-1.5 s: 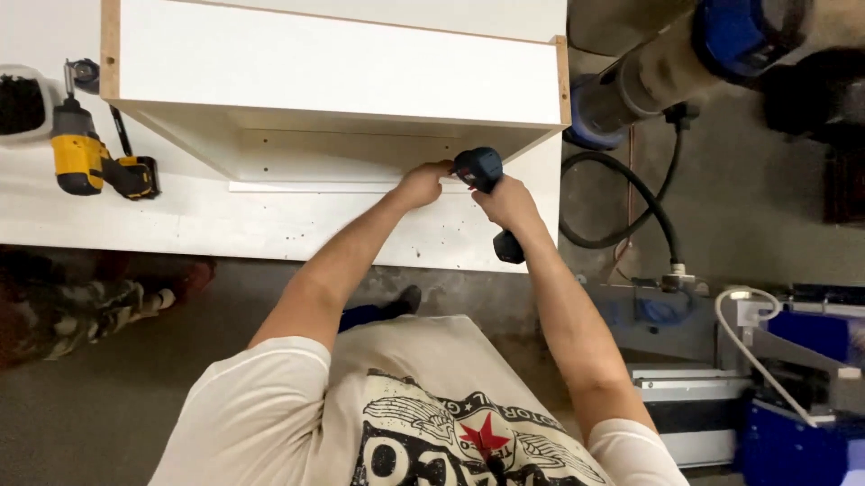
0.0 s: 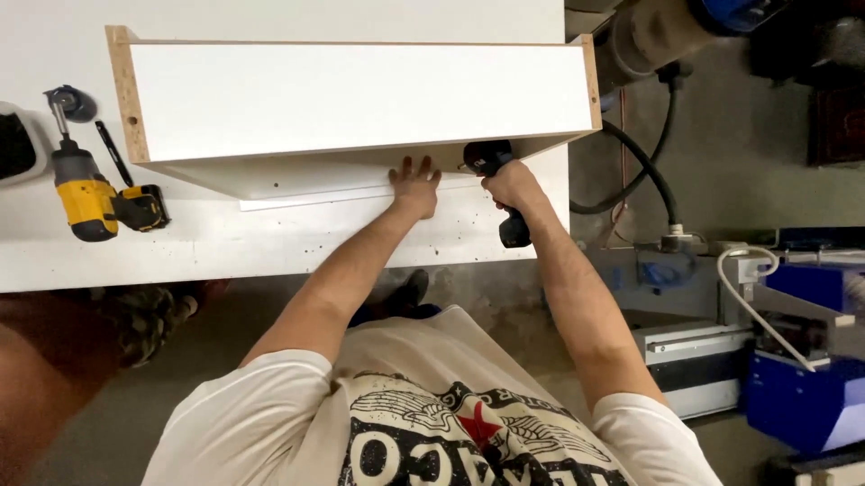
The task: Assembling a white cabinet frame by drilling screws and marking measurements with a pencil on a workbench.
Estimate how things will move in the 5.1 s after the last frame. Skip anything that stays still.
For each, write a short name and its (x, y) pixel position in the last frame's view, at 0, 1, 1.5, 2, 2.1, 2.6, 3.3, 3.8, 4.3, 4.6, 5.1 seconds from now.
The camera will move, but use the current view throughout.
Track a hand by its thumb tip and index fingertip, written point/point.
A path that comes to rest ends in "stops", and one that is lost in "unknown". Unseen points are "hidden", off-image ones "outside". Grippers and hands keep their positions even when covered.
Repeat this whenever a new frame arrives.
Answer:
white cabinet drawer frame: (358, 111) (358, 111) (358, 111) (358, 111) (358, 111) (358, 111) (427, 130) (477, 73) (460, 59) (452, 73) (471, 56)
dark blue cordless drill: (492, 169) (523, 226) (562, 262) (570, 205) (564, 203) (581, 200) stops
left hand: (419, 199)/(439, 173) (418, 201)/(439, 172) (445, 199)/(456, 163) (412, 243)/(398, 228) (381, 247)/(363, 235) (171, 206)/(178, 155) (153, 142)/(202, 166) (421, 230)/(398, 239) (624, 308)/(587, 313) (743, 347)/(697, 336) (626, 300)/(619, 284)
right hand: (488, 184)/(493, 198) (510, 234)/(516, 239) (536, 263)/(540, 254) (539, 205)/(542, 200) (534, 201)/(537, 195) (533, 246)/(530, 246) (483, 117)/(479, 81) (513, 16)/(498, 11) (500, 17)/(474, 15) (498, 17)/(476, 13) (511, 14)/outside

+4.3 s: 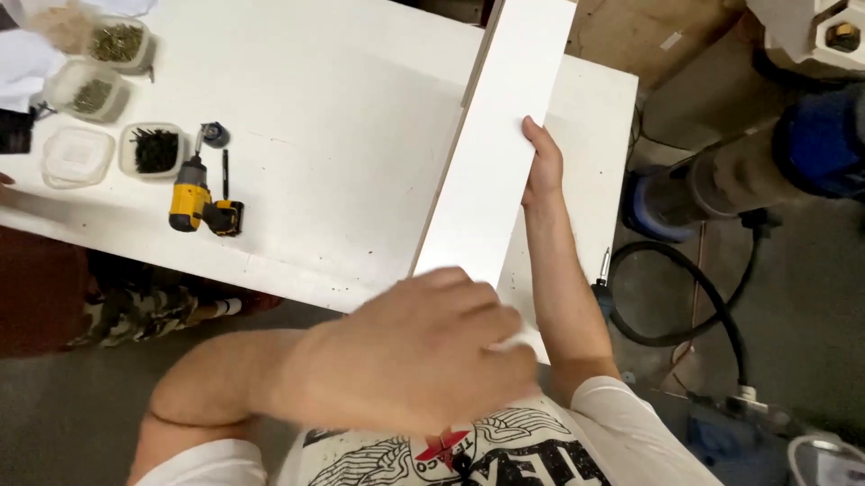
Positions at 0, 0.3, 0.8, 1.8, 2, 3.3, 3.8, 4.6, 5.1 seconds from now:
white cabinet drawer frame: (493, 149) (483, 158) (504, 148) (500, 193) (473, 171) hidden hidden (478, 147) (494, 239)
black pencil: (224, 173) (224, 173) (224, 173) (228, 164) (214, 148) hidden hidden (574, 159) (521, 202)
long wooden marking guide with grey face: outside outside outside outside outside outside outside outside (330, 274)
left hand: (530, 374)/(493, 369) (593, 421)/(567, 408) (515, 355)/(520, 344) (227, 191)/(226, 196) (211, 175)/(207, 184) outside outside outside (378, 304)/(377, 289)
right hand: (528, 121)/(510, 117) (524, 120)/(510, 115) (538, 120)/(526, 108) (541, 130)/(526, 144) (494, 97)/(507, 79) unknown

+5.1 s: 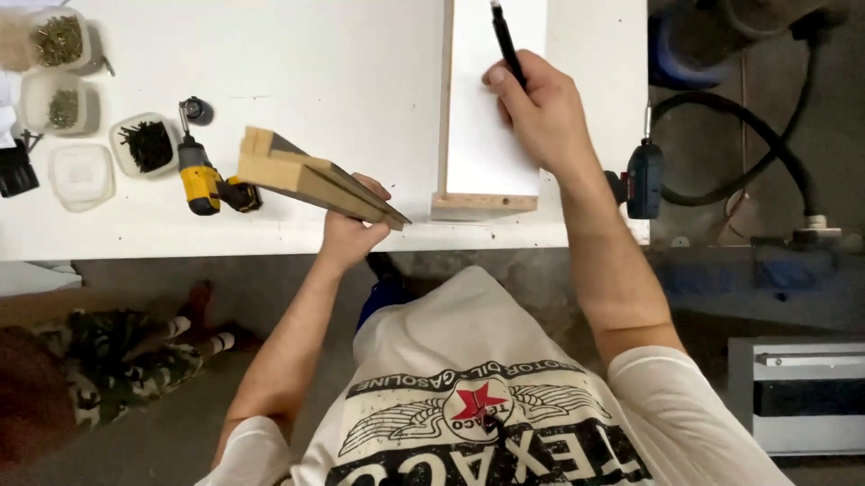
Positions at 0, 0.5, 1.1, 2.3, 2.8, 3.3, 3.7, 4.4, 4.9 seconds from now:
white cabinet drawer frame: (487, 101) (500, 76) (492, 143) (489, 142) (489, 142) (489, 142) (489, 142) (489, 142) (484, 84)
black pencil: (507, 47) (527, 41) hidden (457, 248) (457, 247) (472, 248) (482, 258) (607, 200) outside
long wooden marking guide with grey face: (322, 182) (423, 211) (444, 216) (437, 219) (434, 219) (433, 225) (430, 238) (257, 264) (215, 283)
left hand: (389, 215)/(383, 199) (449, 218)/(434, 180) (454, 228)/(442, 194) (442, 230)/(432, 187) (441, 230)/(431, 185) (443, 235)/(432, 185) (445, 242)/(431, 183) (337, 262)/(327, 233) (297, 293)/(284, 251)
right hand: (500, 70)/(493, 88) (515, 66)/(502, 82) (522, 68)/(517, 99) (452, 252)/(448, 243) (452, 249)/(447, 241) (466, 254)/(457, 244) (472, 263)/(462, 255) (572, 184)/(564, 192) outside/(545, 17)

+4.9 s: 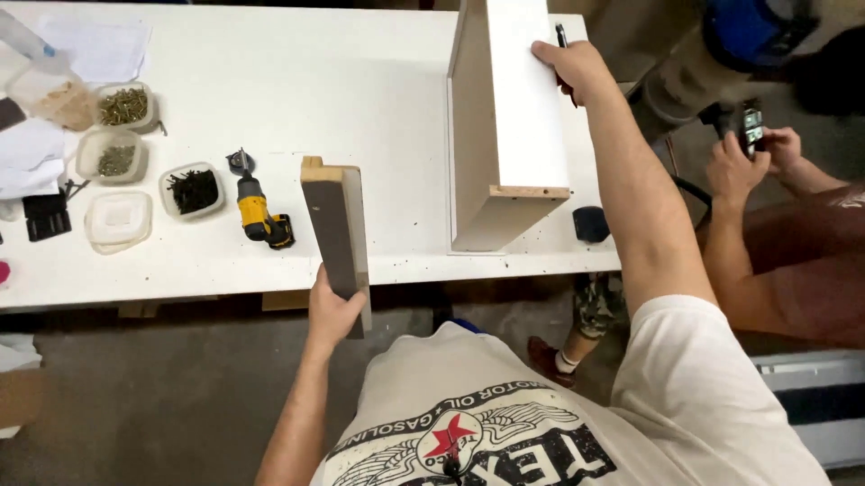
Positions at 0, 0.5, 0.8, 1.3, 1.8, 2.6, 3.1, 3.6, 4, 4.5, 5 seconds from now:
white cabinet drawer frame: (511, 115) (487, 80) (484, 85) (469, 104) (483, 125) (436, 132) (400, 126) (388, 89) stops
black pencil: (564, 47) (523, 21) (506, 5) (461, 27) (449, 84) (405, 101) (357, 112) (511, 114) (543, 335) (495, 310) (464, 294)
long wooden marking guide with grey face: (338, 236) (312, 219) (313, 225) (299, 234) (283, 265) (364, 239) (336, 260) (291, 236) (364, 264) (456, 197) (445, 210)
left hand: (359, 290)/(345, 256) (346, 279)/(333, 247) (349, 280)/(333, 245) (344, 287)/(327, 257) (336, 313)/(315, 280) (388, 297)/(387, 254) (368, 310)/(360, 275) (313, 310)/(297, 276) (389, 280)/(430, 240) (468, 261)/(466, 248) (470, 276)/(465, 270)
right hand: (536, 45)/(554, 67) (487, 26)/(505, 39) (472, 18)/(495, 37) (434, 34)/(477, 59) (430, 115)/(456, 94) (414, 140)/(429, 96) (367, 150)/(377, 109) (462, 123)/(469, 128) (508, 301)/(528, 307) (466, 277)/(481, 259) (458, 266)/(473, 251)

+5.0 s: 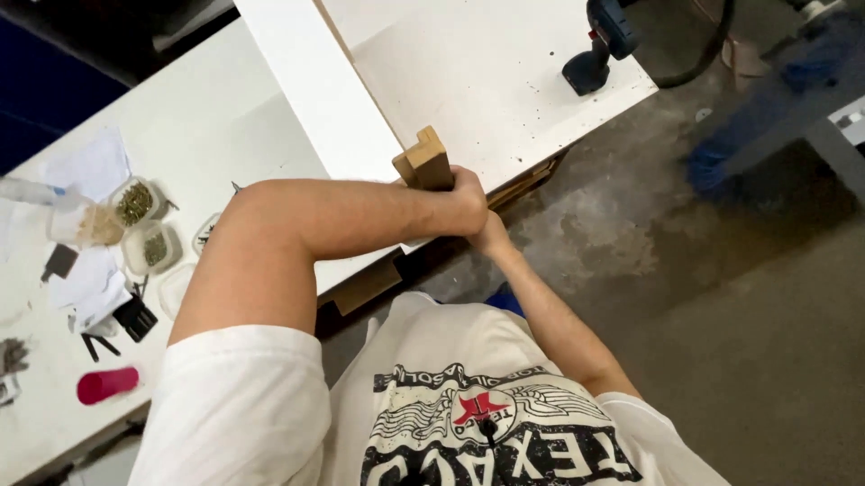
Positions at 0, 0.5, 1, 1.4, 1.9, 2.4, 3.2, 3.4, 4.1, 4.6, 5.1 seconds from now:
black pencil: (486, 232) (466, 232) (463, 238) (459, 280) (440, 270) (436, 266) (407, 256) (405, 254) (461, 230) (525, 271) (364, 293)
long wooden marking guide with grey face: (430, 165) (429, 197) (411, 202) (392, 206) (380, 210) (378, 211) (367, 201) (369, 200) (394, 201) (516, 233) (200, 273)
left hand: (481, 213)/(475, 210) (330, 275)/(340, 269) (455, 227)/(445, 217) (450, 229)/(444, 217) (447, 229)/(439, 221) (447, 230)/(437, 219) (443, 227)/(441, 216) (444, 226)/(442, 215) (453, 227)/(444, 213) (399, 62)/(401, 66) (386, 355)/(349, 308)
right hand: (473, 209)/(479, 187) (443, 234)/(460, 213) (438, 238)/(458, 222) (469, 272)/(453, 268) (438, 258)/(438, 255) (436, 255)/(434, 253) (404, 242)/(409, 235) (401, 242)/(405, 234) (429, 233)/(466, 209) (489, 267)/(498, 240) (337, 309)/(333, 278)

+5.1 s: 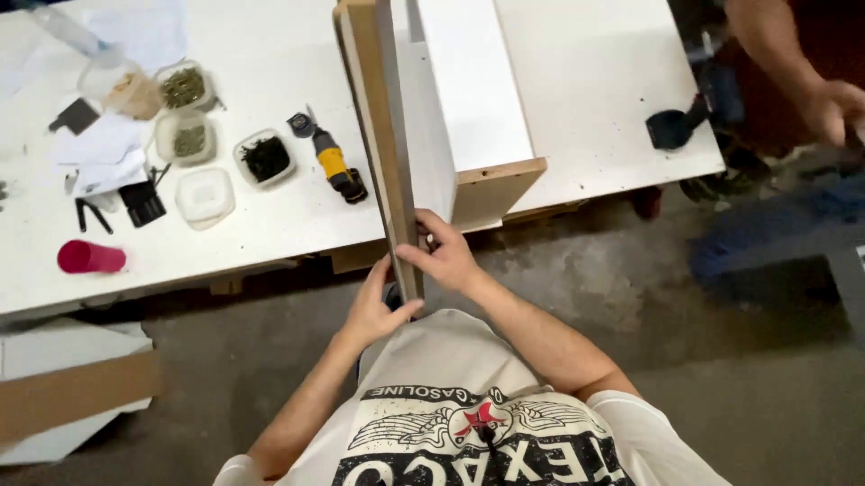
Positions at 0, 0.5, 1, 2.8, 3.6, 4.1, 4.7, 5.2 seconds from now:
white cabinet drawer frame: (466, 94) (466, 94) (466, 94) hidden (461, 24) (466, 29) (464, 33) (462, 45)
black pencil: (430, 242) (421, 210) hidden (303, 129) (303, 129) hidden hidden hidden
long wooden marking guide with grey face: (383, 149) (349, 164) (324, 98) (374, 64) stops
left hand: (421, 310)/(397, 254) (402, 237)/(379, 214) (394, 201)/(384, 210) (294, 205)/(288, 204) outside outside outside outside
right hand: (400, 248)/(404, 218) (408, 215)/(414, 217) (404, 249)/(402, 258) unknown

